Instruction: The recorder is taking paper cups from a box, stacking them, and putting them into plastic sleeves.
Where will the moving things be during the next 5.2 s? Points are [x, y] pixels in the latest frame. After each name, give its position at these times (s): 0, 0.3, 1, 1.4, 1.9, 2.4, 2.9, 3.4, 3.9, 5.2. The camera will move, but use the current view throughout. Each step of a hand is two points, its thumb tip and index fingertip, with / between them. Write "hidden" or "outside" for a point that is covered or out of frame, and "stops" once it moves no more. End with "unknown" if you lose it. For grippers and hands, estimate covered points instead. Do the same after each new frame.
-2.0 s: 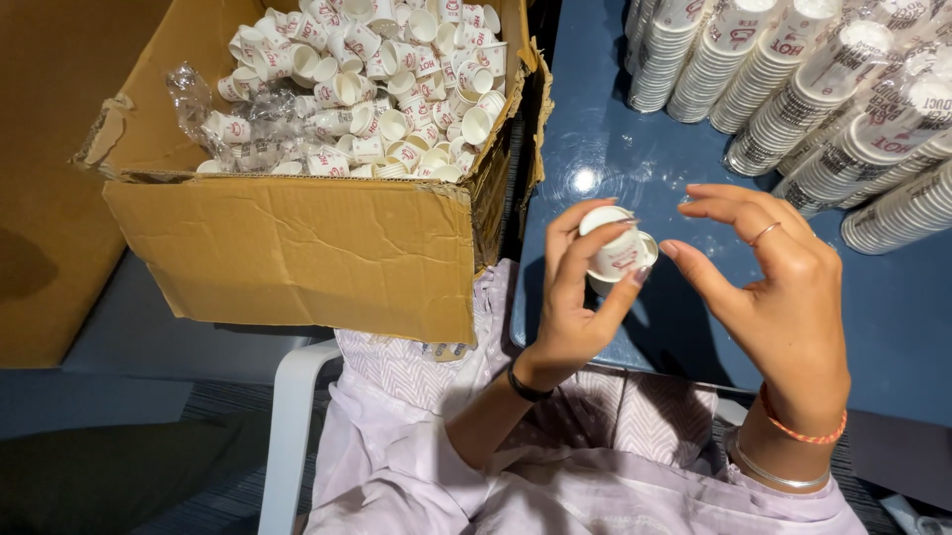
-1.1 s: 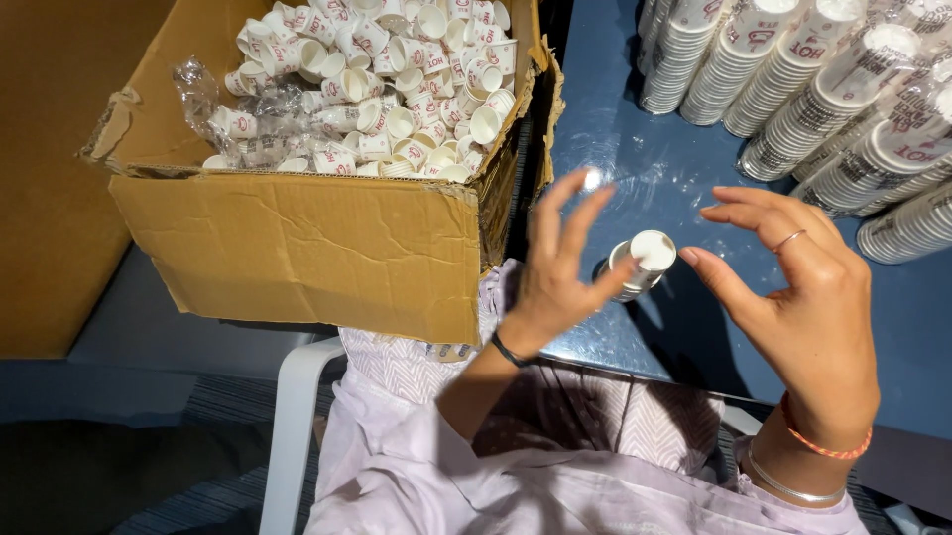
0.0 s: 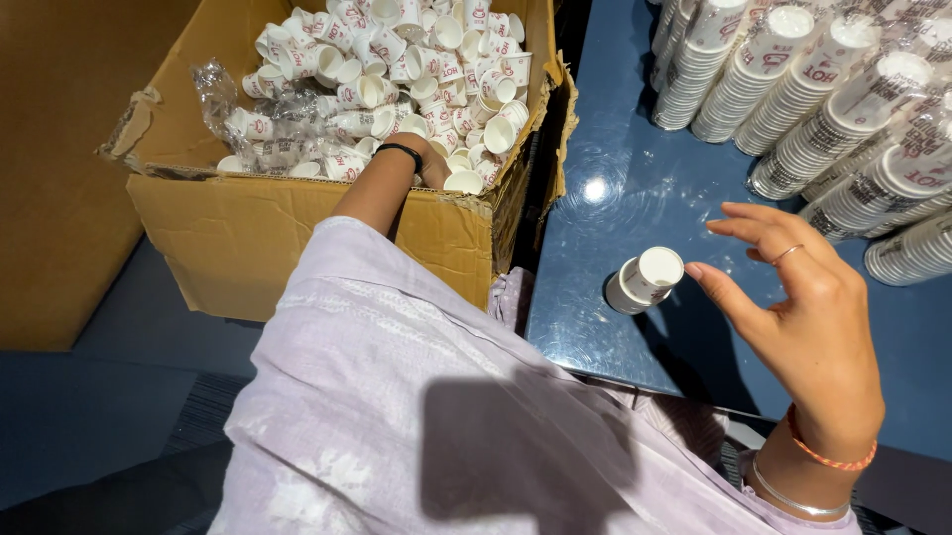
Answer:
bunch of white paper cups: hidden hidden [398, 140] [421, 114] [575, 182] [555, 247] [585, 328] [582, 338] [565, 298] [562, 309]
left hand: [435, 205]/[440, 196] [439, 181]/[452, 164] [394, 158]/[403, 134] [417, 122]/[429, 98] [524, 174]/[549, 157] [515, 251]/[532, 233] [541, 304]/[565, 291] [551, 319]/[579, 301] [524, 296]/[555, 285] [535, 294]/[559, 278]
right hand: [693, 268]/[719, 222] [694, 267]/[722, 223] [692, 272]/[722, 228] [688, 273]/[713, 231] [634, 263]/[677, 210] [667, 255]/[707, 214] [621, 284]/[631, 232] [626, 301]/[632, 256] [658, 268]/[675, 228] [597, 340]/[602, 294]

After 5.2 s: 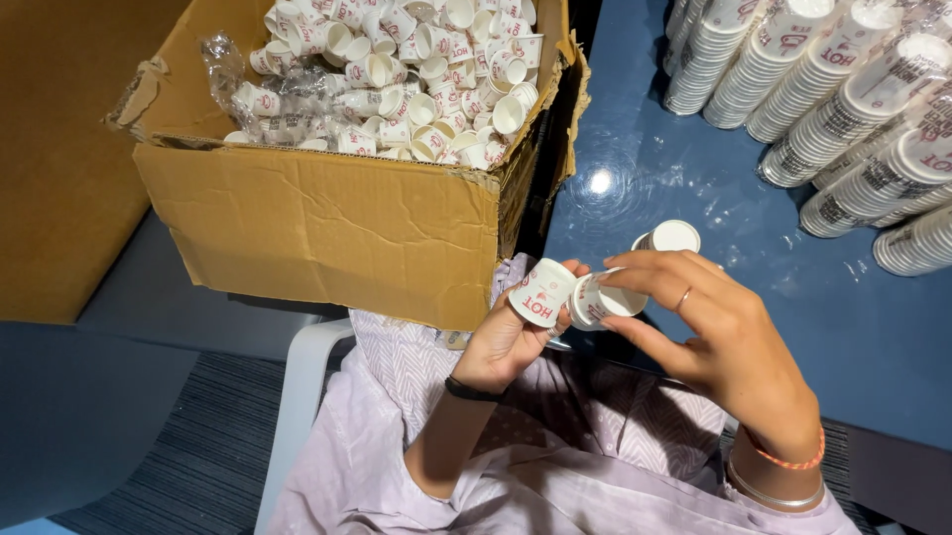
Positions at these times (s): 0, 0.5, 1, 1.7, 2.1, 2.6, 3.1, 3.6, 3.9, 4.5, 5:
stack of white paper cups: [663, 245] [663, 245] [663, 245] [663, 245] [663, 245] [663, 245] [710, 256] [745, 240] stops
bunch of white paper cups: [573, 297] [572, 292] [569, 295] [570, 291] [562, 294] [571, 289] [577, 297] [564, 290] [560, 283] [546, 269] [549, 283]
left hand: [546, 282]/[570, 267] [545, 283]/[562, 262] [547, 283]/[567, 263] [543, 282]/[563, 263] [538, 281]/[562, 263] [543, 282]/[562, 263] [553, 286]/[570, 265] [546, 288]/[556, 266] [538, 282]/[549, 264] [516, 271]/[531, 247] [522, 278]/[535, 256]
right hand: [612, 324]/[619, 278] [687, 253]/[703, 216] [600, 325]/[605, 280] [647, 287]/[666, 244] [649, 288]/[673, 255] [730, 227]/[764, 211] [737, 236]/[753, 197] [640, 283]/[639, 244] [607, 311]/[600, 259] [629, 266]/[659, 226] [663, 256]/[700, 184]

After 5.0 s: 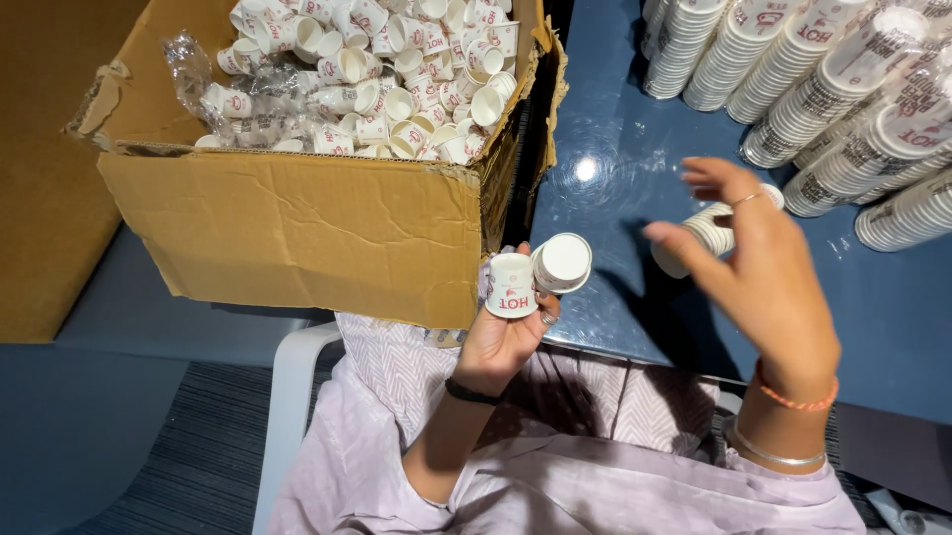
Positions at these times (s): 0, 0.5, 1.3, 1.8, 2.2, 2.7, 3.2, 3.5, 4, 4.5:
stack of white paper cups: [708, 233] [686, 221] [666, 221] stops
bunch of white paper cups: [537, 275] [543, 273] [551, 281] [548, 282] [553, 289] [558, 280] [548, 289] [551, 291] [555, 318] [596, 291]
left hand: [509, 271]/[522, 249] [515, 269]/[528, 250] [523, 277]/[540, 255] [522, 277]/[539, 260] [527, 283]/[545, 269] [525, 285]/[543, 269] [524, 286]/[542, 269] [527, 286]/[544, 271] [557, 303]/[570, 287] [561, 299]/[571, 284]
right hand: [647, 244]/[682, 170] [667, 232]/[719, 148] [591, 304]/[597, 244] [694, 212]/[722, 189] [587, 301]/[593, 258] [689, 198]/[726, 177] [620, 271]/[651, 225] [688, 197]/[738, 166] [548, 352]/[546, 294] [686, 200]/[732, 185]

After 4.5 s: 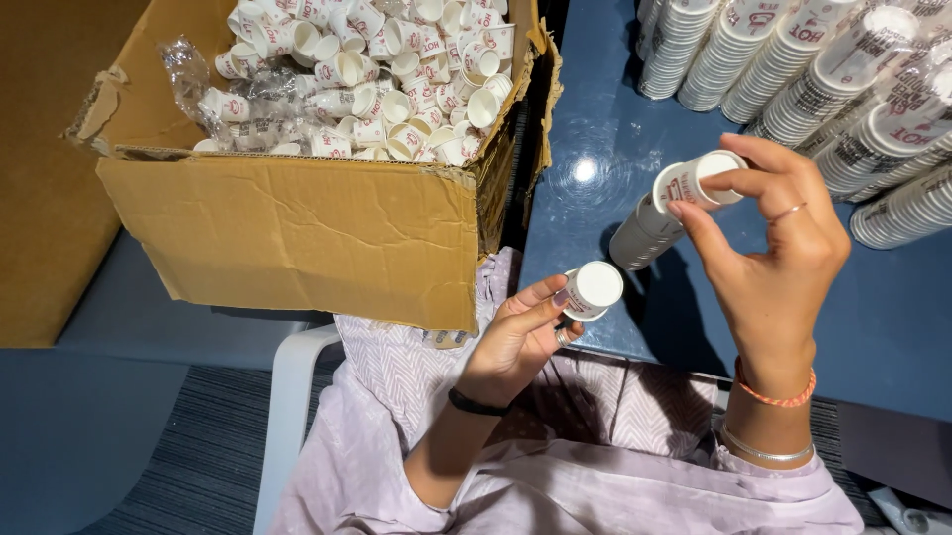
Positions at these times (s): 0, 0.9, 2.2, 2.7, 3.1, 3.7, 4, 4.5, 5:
left hand: [556, 299]/[566, 284] [497, 232]/[514, 220] [468, 179]/[471, 142] [471, 170]/[469, 149] [465, 180]/[486, 142] [469, 175]/[489, 152] [471, 168]/[492, 148] [473, 172]/[479, 149] [463, 175]/[488, 146]
right hand: [676, 197]/[721, 182] [669, 194]/[699, 153] [708, 176]/[750, 132] [710, 179]/[753, 133] [700, 182]/[738, 147] [706, 187]/[739, 150] stops

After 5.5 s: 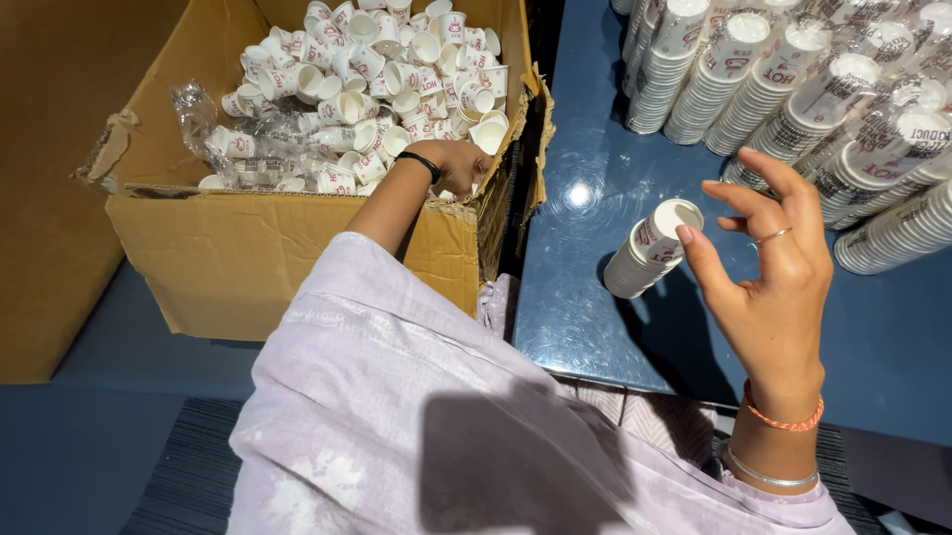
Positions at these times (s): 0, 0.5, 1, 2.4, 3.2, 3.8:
bunch of white paper cups: hidden [449, 189] [459, 148] [486, 259] [514, 298] [528, 284]
white paper cup: hidden hidden hidden hidden [736, 194] [683, 193]
left hand: [457, 200]/[481, 186] [460, 205]/[491, 192] [475, 163]/[465, 105] [483, 234]/[495, 209] [486, 245]/[534, 252] [523, 271]/[542, 245]
right hand: [685, 224]/[713, 191] [686, 220]/[713, 183] [683, 223]/[704, 205] [706, 227]/[738, 221] [717, 227]/[801, 174] [684, 224]/[700, 173]

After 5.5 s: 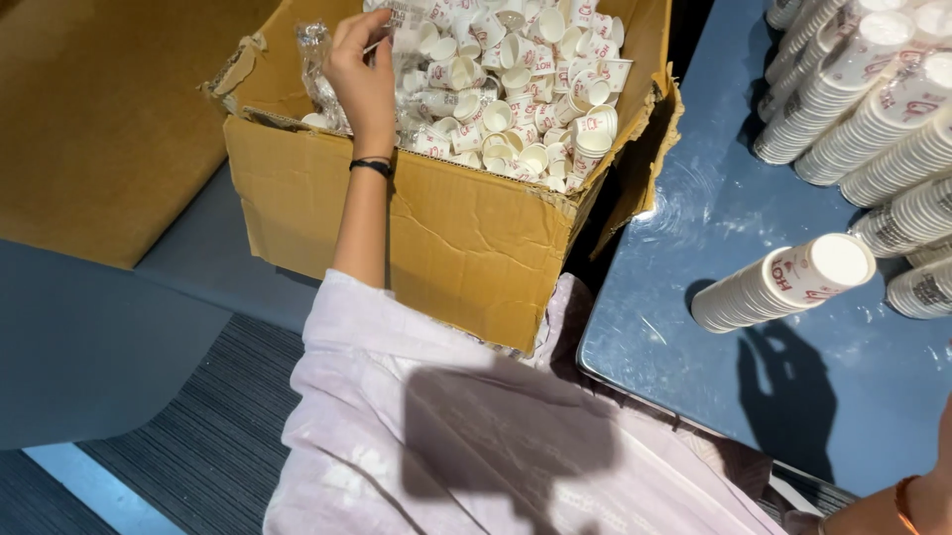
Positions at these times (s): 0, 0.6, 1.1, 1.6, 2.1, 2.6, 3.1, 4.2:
stack of white paper cups: [778, 285] [778, 285] [778, 285] [778, 285] [778, 285] [778, 285] [778, 285] [753, 246]
clear printed plastic sleeve: [399, 52] [611, 167] [643, 438] [660, 435] [834, 373] [895, 270] [808, 256] [742, 232]
left hand: [384, 42]/[385, 16] [592, 260]/[555, 264] [657, 402]/[659, 376] [638, 393]/[651, 376] [745, 255]/[767, 234] [744, 248]/[769, 212] [694, 283]/[721, 256] [721, 291]/[703, 243]

